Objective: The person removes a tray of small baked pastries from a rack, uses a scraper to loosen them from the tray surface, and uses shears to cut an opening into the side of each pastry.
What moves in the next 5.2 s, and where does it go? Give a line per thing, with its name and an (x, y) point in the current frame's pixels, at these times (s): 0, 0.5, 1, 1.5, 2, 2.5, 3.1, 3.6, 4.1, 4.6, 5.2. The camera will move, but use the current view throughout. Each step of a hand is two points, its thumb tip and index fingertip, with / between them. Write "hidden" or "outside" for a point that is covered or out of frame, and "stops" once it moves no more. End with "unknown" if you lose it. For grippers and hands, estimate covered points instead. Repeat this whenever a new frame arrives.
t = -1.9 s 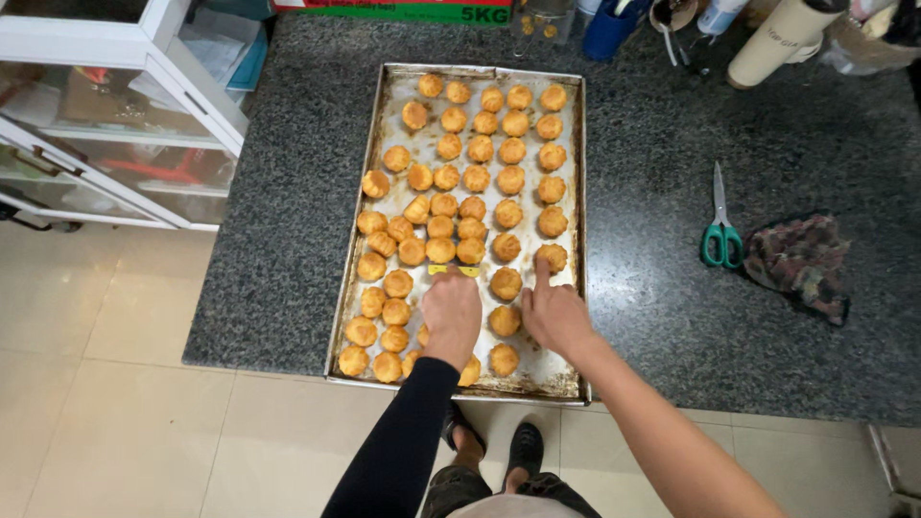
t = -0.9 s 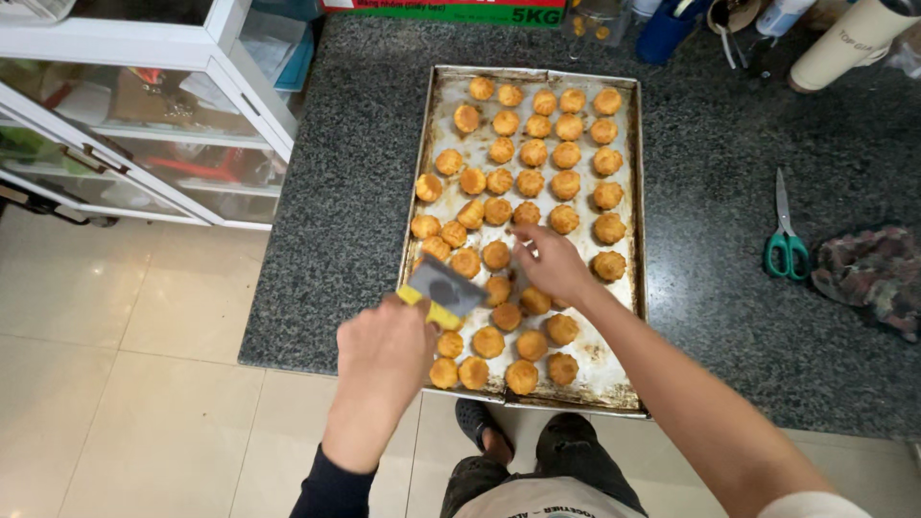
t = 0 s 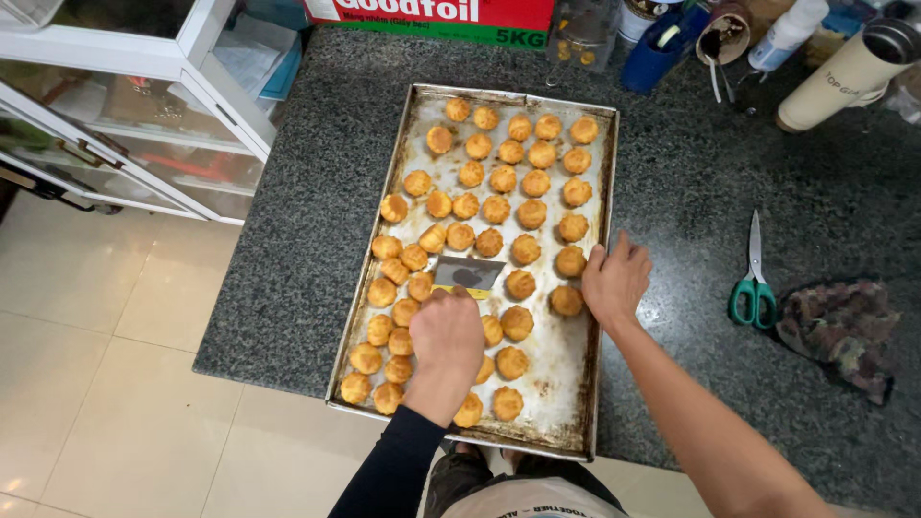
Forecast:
yellow-handled metal scraper: (465, 282) (472, 282) (475, 264) (481, 248) (476, 251) (438, 283) (351, 280) (420, 221) (477, 212) (486, 203) (487, 181)
left hand: (458, 308)/(455, 301) (472, 308)/(465, 305) (484, 296)/(480, 296) (485, 272)/(479, 269) (472, 273)/(467, 263) (426, 309)/(429, 310) (345, 309)/(343, 283) (416, 251)/(409, 224) (477, 239)/(474, 244) (490, 226)/(482, 225) (486, 201)/(479, 190)
right hand: (596, 249)/(621, 232) (592, 244)/(615, 232) (587, 246)/(613, 232) (588, 247)/(614, 234) (589, 239)/(627, 224) (468, 258)/(472, 233) (451, 241)/(449, 215) (524, 218)/(527, 199) (602, 215)/(614, 209) (594, 213)/(612, 202) (593, 214)/(612, 203)

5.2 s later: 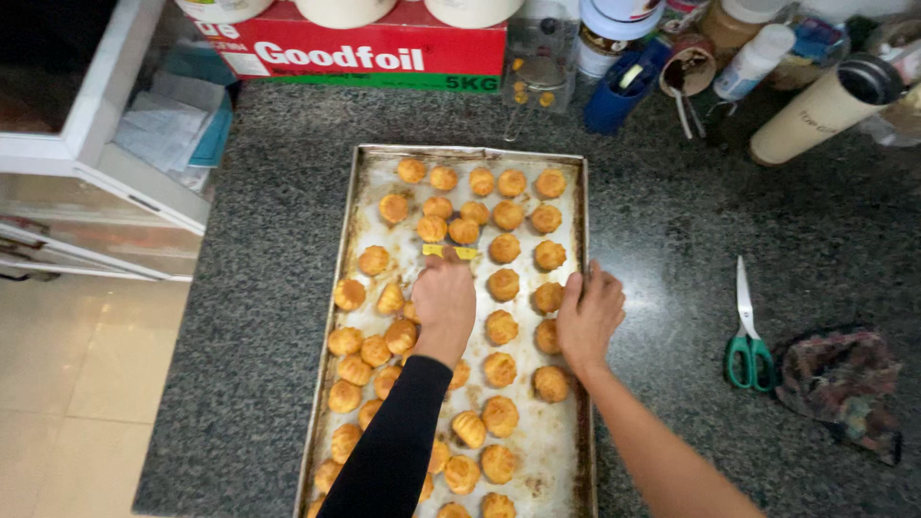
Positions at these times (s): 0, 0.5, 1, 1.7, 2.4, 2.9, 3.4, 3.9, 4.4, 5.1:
yellow-handled metal scraper: (450, 250) (421, 301) (337, 290) (454, 218) (409, 276) outside outside outside (532, 506) outside
left hand: (451, 273)/(443, 261) (412, 328)/(413, 319) (329, 330)/(327, 302) (455, 241)/(450, 234) (409, 321)/(395, 287) outside outside outside outside outside
right hand: (570, 280)/(590, 262) (413, 277)/(420, 236) (443, 251)/(443, 228) (573, 247)/(596, 229) (510, 277)/(511, 253) (528, 419)/(527, 403) (590, 482)/(597, 442) (597, 465)/(611, 425) (593, 466)/(609, 425) outside/(540, 468)

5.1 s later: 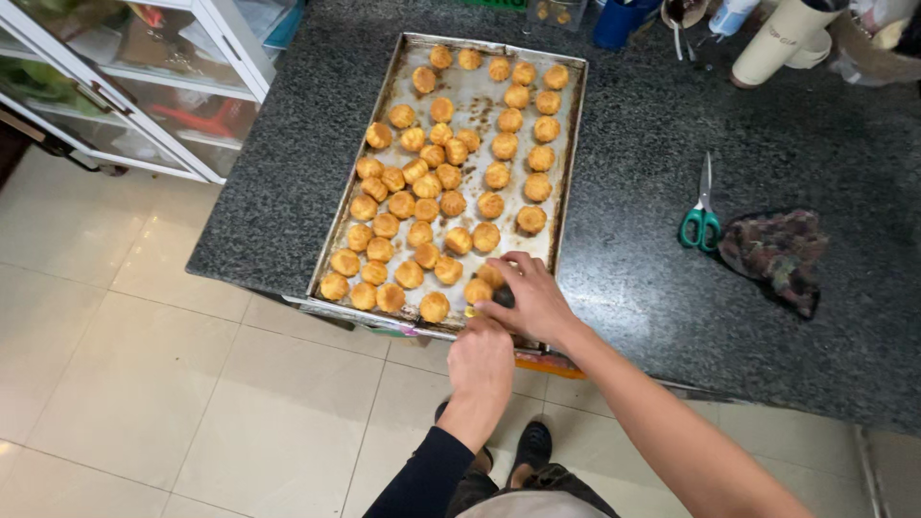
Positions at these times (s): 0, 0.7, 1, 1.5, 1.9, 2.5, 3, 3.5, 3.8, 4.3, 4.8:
yellow-handled metal scraper: (486, 307) (439, 274) (487, 282) (497, 274) (505, 254) (505, 232) (503, 245) (443, 243) (436, 187) (469, 199) (492, 217)
left hand: (488, 339)/(480, 324) (432, 298)/(429, 280) (482, 304)/(477, 298) (501, 304)/(490, 296) (511, 276)/(499, 268) (502, 255)/(493, 241) (497, 267)/(493, 256) (421, 261)/(418, 262) (429, 208)/(422, 201) (458, 217)/(455, 225) (498, 241)/(490, 238)
right hand: (481, 304)/(496, 259) (500, 274)/(500, 263) (550, 266)/(566, 240) (545, 279)/(563, 240) (547, 279)/(565, 240) (546, 273)/(553, 247) (518, 229)/(531, 187) (486, 219)/(504, 192) (469, 237)/(474, 223) (520, 225)/(523, 221) (540, 228)/(554, 202)

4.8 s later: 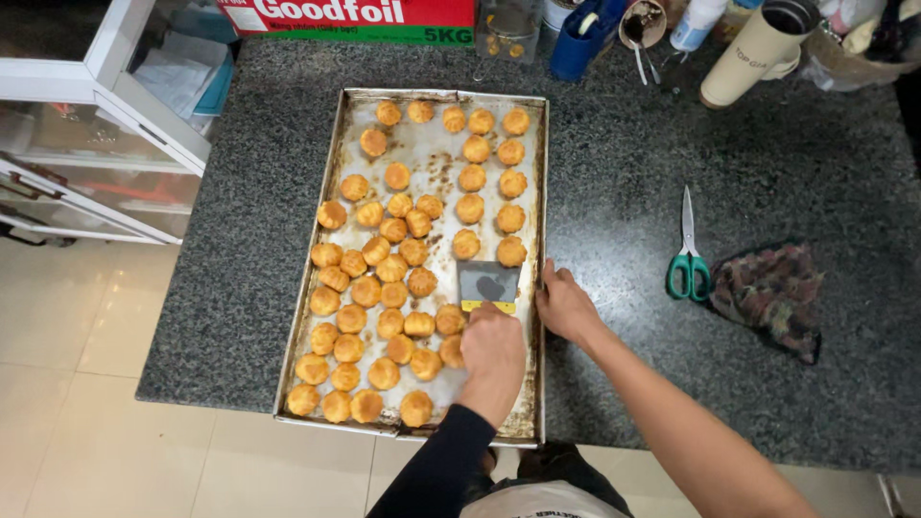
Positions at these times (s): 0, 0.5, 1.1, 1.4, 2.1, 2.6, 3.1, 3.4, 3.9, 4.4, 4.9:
yellow-handled metal scraper: (488, 294) (488, 254) (492, 234) (488, 250) (445, 282) (394, 248) (476, 225) (494, 224) (491, 202) (493, 180) (497, 157)
small golden pastry: (511, 252) (515, 237) (527, 231) (529, 242) hidden hidden hidden hidden hidden hidden hidden
small golden pastry: (466, 245) (465, 229) (465, 225) (460, 234) hidden hidden hidden hidden hidden hidden hidden
small golden pastry: (512, 184) (512, 184) (512, 184) (512, 184) (512, 184) (512, 184) (512, 184) (512, 184) (512, 173) (513, 168) (517, 145)
small golden pastry: (472, 177) (472, 177) (472, 177) (472, 177) (472, 177) (472, 177) (472, 177) (472, 177) (475, 171) (472, 166) (475, 145)
left hand: (498, 320)/(489, 316) (497, 287)/(492, 288) (501, 263)/(494, 261) (487, 277)/(478, 264) (434, 302)/(433, 305) (373, 279)/(379, 274) (469, 247)/(466, 232) (497, 247)/(490, 244) (497, 222)/(489, 223) (502, 198)/(490, 191) (499, 176)/(488, 158)
right hand: (540, 292)/(551, 259) (544, 292)/(551, 259) (546, 294)/(554, 259) (544, 253)/(561, 231) (459, 246)/(480, 214) (463, 242)/(471, 203) (544, 238)/(562, 206) (545, 245)/(557, 212) stops

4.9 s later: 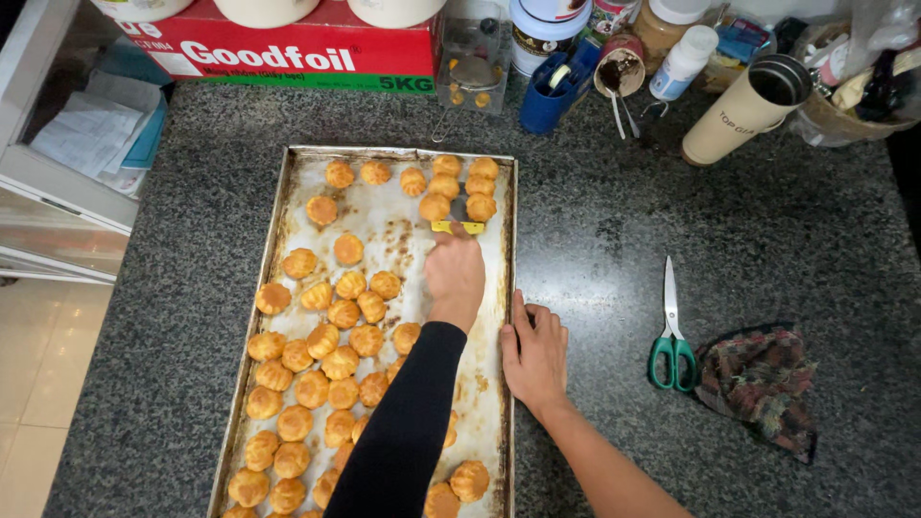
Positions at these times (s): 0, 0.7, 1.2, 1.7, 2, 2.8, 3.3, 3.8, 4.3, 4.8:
yellow-handled metal scraper: (458, 223) (377, 294) (300, 340) (347, 418) (372, 407) (653, 359) (705, 364) (734, 317) (767, 332) (767, 332)
green-handled scissors: (671, 334) (671, 334) (671, 334) (671, 334) (671, 334) (671, 334) (671, 334) (671, 334) (660, 338) (620, 360)
dark patterned cloth: (758, 383) (758, 383) (758, 383) (758, 383) (758, 383) (758, 383) (750, 384) (815, 419) (826, 420) (838, 420)
left hand: (461, 244)/(449, 223) (348, 358)/(358, 334) (266, 420)/(272, 377) (276, 517)/(290, 465) (305, 508)/(317, 461) (658, 462)/(666, 408) (728, 440)/(720, 393) (768, 364)/(752, 323) (666, 381)/(654, 353) (612, 391)/(597, 354)
right hand: (506, 330)/(517, 293) (516, 305)/(527, 283) (375, 386)/(372, 361) (377, 321)/(374, 325) (434, 343)/(433, 345) (867, 380)/(862, 395) (788, 399)/(798, 384) (878, 437)/(885, 427) (877, 419)/(888, 424) (827, 382)/(828, 357)

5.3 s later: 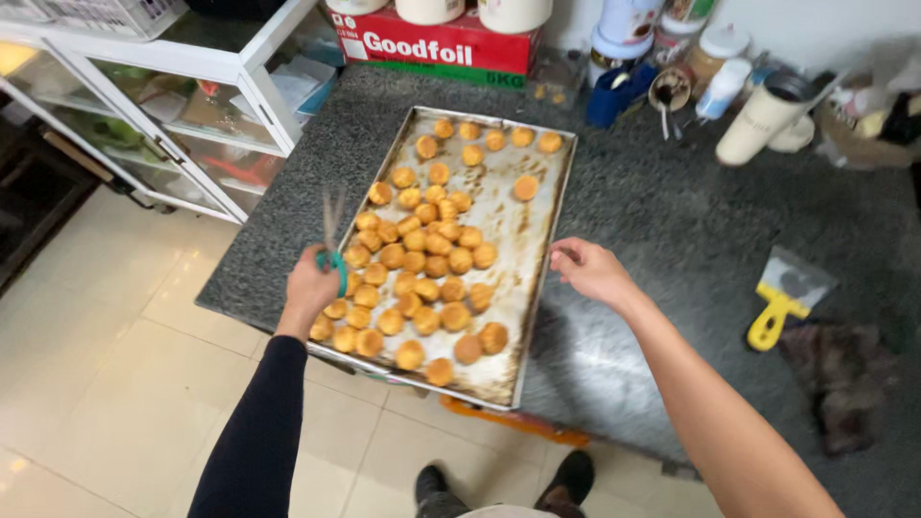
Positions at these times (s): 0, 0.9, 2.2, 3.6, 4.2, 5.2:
green-handled scissors: (330, 250) (398, 367) (348, 279) (276, 233) (295, 239) (294, 249)
metal baking tray: (446, 248) (466, 264) (493, 258) (474, 240) stops
small golden pastry: (426, 147) (426, 147) (426, 147) (436, 227) (443, 202) (416, 227)
left hand: (338, 265)/(322, 247) (419, 383)/(412, 361) (353, 298)/(350, 273) (272, 243)/(295, 229) (284, 253)/(313, 237) (274, 269)/(301, 246)
right hand: (551, 257)/(552, 250) (463, 297)/(467, 286) (475, 345)/(485, 339) (389, 174)/(385, 180) (397, 157)/(381, 159) (369, 181)/(359, 185)

